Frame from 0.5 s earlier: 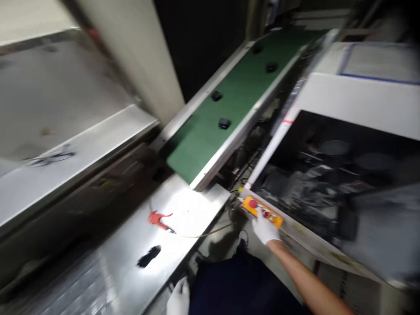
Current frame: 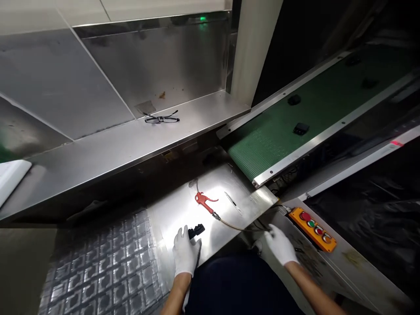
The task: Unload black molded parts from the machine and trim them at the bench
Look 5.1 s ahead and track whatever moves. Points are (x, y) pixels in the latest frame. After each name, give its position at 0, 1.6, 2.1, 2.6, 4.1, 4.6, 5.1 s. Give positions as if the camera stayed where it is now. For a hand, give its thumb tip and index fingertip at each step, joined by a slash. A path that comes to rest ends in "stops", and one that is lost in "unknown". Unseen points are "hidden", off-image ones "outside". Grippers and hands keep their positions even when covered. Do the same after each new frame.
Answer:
black molded plastic part: (191, 234) (200, 226) (183, 231) (177, 230) (183, 230) (179, 226) (176, 228)
left hand: (198, 240)/(189, 226) (202, 221)/(200, 222) (181, 235)/(179, 216) (183, 240)/(184, 212) (196, 228)/(185, 213) (190, 238)/(187, 221) (166, 224)/(181, 216)
right hand: (269, 231)/(271, 225) (231, 206)/(233, 203) unknown

